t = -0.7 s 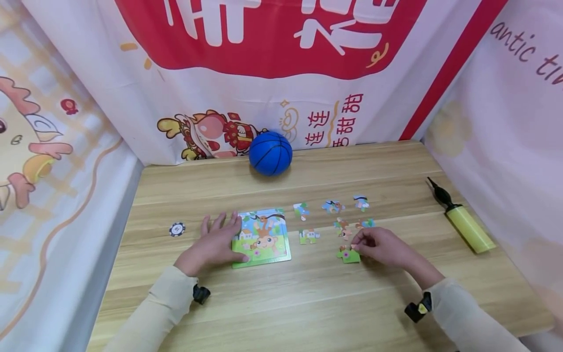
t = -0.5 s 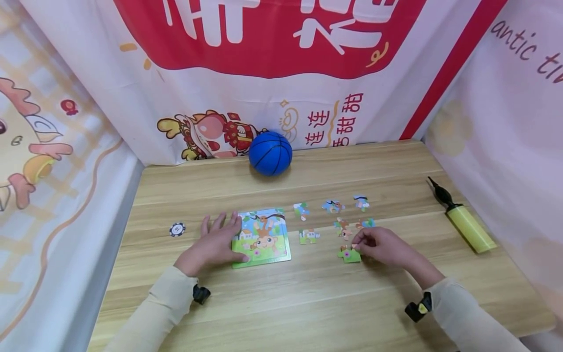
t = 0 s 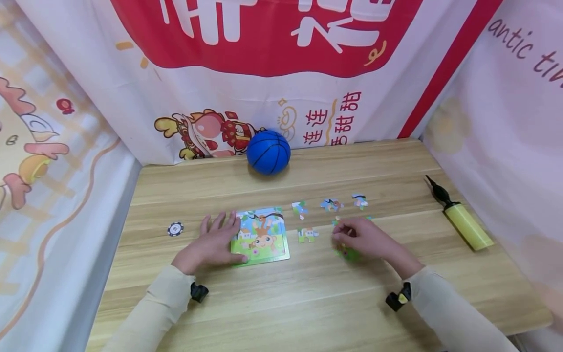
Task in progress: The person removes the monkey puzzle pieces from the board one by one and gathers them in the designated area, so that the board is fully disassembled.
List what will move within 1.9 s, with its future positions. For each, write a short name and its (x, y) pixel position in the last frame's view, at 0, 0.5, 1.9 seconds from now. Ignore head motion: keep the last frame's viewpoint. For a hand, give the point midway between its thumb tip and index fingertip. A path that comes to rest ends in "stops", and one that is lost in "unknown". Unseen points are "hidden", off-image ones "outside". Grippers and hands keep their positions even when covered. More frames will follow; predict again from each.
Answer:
green puzzle piece with pink flower: (347, 251) (268, 252) (280, 257)
right hand: (329, 236) (253, 240) (275, 245)

